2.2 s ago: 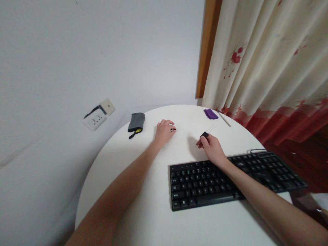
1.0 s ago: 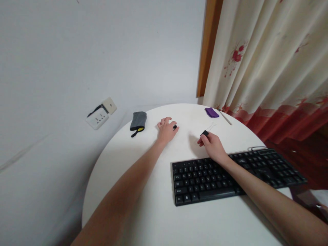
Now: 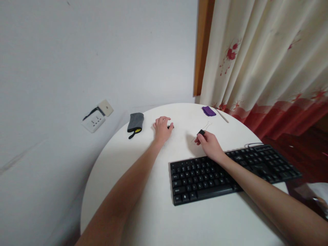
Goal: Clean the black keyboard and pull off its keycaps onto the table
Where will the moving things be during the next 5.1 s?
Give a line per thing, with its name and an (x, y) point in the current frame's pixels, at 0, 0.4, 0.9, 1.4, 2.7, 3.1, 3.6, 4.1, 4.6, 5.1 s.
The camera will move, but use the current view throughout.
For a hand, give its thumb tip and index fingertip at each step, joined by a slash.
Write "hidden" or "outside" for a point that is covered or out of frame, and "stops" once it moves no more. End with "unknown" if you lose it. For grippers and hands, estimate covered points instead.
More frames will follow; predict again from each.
wire keycap puller with black grip: (201, 133) (200, 133) (198, 146) (197, 147) (202, 133) (204, 132) stops
black keycap: hidden hidden hidden hidden (195, 137) (197, 139) (198, 141) (186, 124) (178, 126) (177, 127)
left hand: (171, 124)/(170, 120) (165, 122)/(170, 121) (184, 141)/(191, 143) (184, 140)/(191, 143) (195, 141)/(197, 135) (195, 141)/(197, 139) (196, 142)/(199, 141) (186, 126)/(187, 122) (179, 128)/(179, 127) (180, 129)/(179, 124)
right hand: (198, 135)/(197, 141) (197, 136)/(196, 136) (197, 152)/(195, 154) (197, 152)/(198, 157) (199, 134)/(197, 137) (200, 133)/(200, 136) stops

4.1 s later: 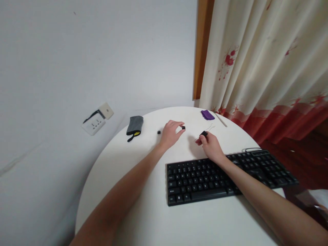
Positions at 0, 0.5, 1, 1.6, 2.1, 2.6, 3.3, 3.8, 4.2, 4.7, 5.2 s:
wire keycap puller with black grip: (204, 134) (203, 134) (202, 135) (202, 135) (201, 136) (201, 136) (201, 135) (201, 136) (202, 135) (203, 135) (201, 149)
black keycap: (183, 128) (177, 129) (175, 129) stops
left hand: (185, 129)/(186, 125) (178, 131)/(178, 130) (178, 131)/(178, 127) (177, 130)/(176, 129) (177, 130)/(175, 130) (177, 130)/(175, 129) (176, 130)/(175, 130) (176, 130)/(174, 130) (175, 127)/(174, 124) (197, 152)/(199, 153) (197, 165)/(198, 159)
right hand: (200, 135)/(199, 139) (199, 136)/(198, 141) (199, 136)/(198, 140) (198, 137)/(197, 141) (198, 137)/(196, 142) (197, 137)/(196, 142) (197, 137)/(196, 142) (197, 138)/(197, 142) (198, 137)/(197, 141) (201, 139)/(200, 141) (201, 156)/(200, 159)

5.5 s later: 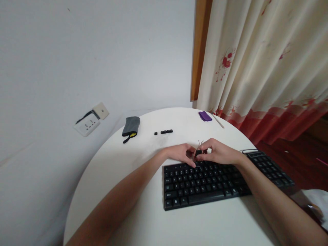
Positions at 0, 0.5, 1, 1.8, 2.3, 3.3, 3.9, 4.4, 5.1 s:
wire keycap puller with black grip: (197, 152) (199, 157) (194, 147) (202, 135) stops
black keycap: hidden hidden hidden (195, 141) (198, 144) (178, 129) stops
left hand: (195, 169)/(196, 161) (196, 170)/(196, 163) (198, 166)/(198, 163) (195, 147)/(198, 140) (198, 147)/(200, 144) (179, 132)/(179, 130) (178, 132)/(177, 130) stops
right hand: (199, 159)/(199, 162) (198, 163)/(196, 166) (193, 150)/(196, 155) (199, 136)/(198, 139) (201, 134)/(201, 138) (201, 134)/(200, 140) stops

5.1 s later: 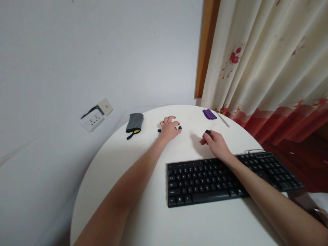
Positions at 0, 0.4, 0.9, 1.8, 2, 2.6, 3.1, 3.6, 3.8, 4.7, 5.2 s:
wire keycap puller with black grip: (208, 133) (207, 133) (208, 132) (207, 133) (208, 132) (214, 127) (209, 129) (194, 145) (190, 152) (191, 146) (192, 145)
black keyboard: (234, 177) (234, 177) (234, 177) (234, 177) (234, 177) (234, 177) (223, 176) (212, 178) stops
left hand: (181, 129)/(180, 126) (164, 128)/(162, 125) (160, 133)/(161, 130) (161, 133)/(161, 130) (161, 127)/(160, 127) (208, 176)/(206, 156) (187, 203)/(195, 160) (186, 172)/(187, 158) (188, 163)/(187, 164) (184, 160)/(187, 154) (185, 160)/(190, 156)
right hand: (204, 134)/(203, 140) (203, 134)/(203, 140) (203, 134)/(203, 140) (203, 134)/(203, 141) (204, 134)/(204, 140) (210, 128)/(208, 133) (206, 131)/(205, 136) (191, 148)/(190, 152) (188, 155)/(188, 159) (188, 148)/(188, 153) (189, 147)/(190, 153)

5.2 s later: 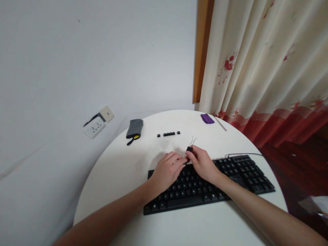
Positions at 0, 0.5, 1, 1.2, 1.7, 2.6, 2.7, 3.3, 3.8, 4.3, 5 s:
wire keycap puller with black grip: (190, 150) (198, 141) (201, 138) (201, 139) (200, 140) (199, 140) (199, 140) (198, 141) (198, 141) (200, 140) (191, 158)
black keycap: (185, 163) (180, 139) (184, 131) stops
left hand: (183, 165)/(188, 161) (180, 142)/(181, 138) (183, 132)/(185, 130) (183, 134)/(185, 130) (183, 133)/(186, 128) (182, 133)/(185, 128) (182, 133)/(185, 128) (182, 133)/(184, 129) (182, 133)/(184, 129) (180, 124)/(183, 123) (184, 172)/(185, 167)
right hand: (187, 152)/(188, 158) (194, 143)/(193, 149) (198, 139)/(196, 146) (197, 140)/(196, 146) (196, 141)/(195, 148) (196, 142)/(195, 148) (196, 142)/(195, 148) (196, 143)/(195, 149) (195, 143)/(194, 150) (196, 141)/(197, 147) (190, 161)/(187, 164)

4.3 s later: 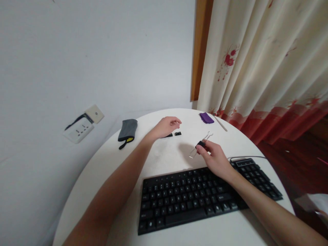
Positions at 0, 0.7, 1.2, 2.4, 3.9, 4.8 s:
wire keycap puller with black grip: (201, 144) (192, 166) (195, 150) (211, 137) (209, 138) (207, 138)
black keycap: hidden hidden hidden (203, 146) (183, 132) (183, 132)
left hand: (179, 125)/(182, 125) (184, 181)/(184, 175) (190, 174)/(188, 170) (204, 149)/(207, 148) (184, 134)/(182, 133) (183, 134)/(182, 133)
right hand: (197, 146)/(197, 152) (190, 169)/(187, 172) (192, 153)/(193, 160) (207, 137)/(206, 142) (205, 138)/(203, 144) (204, 139)/(202, 145)

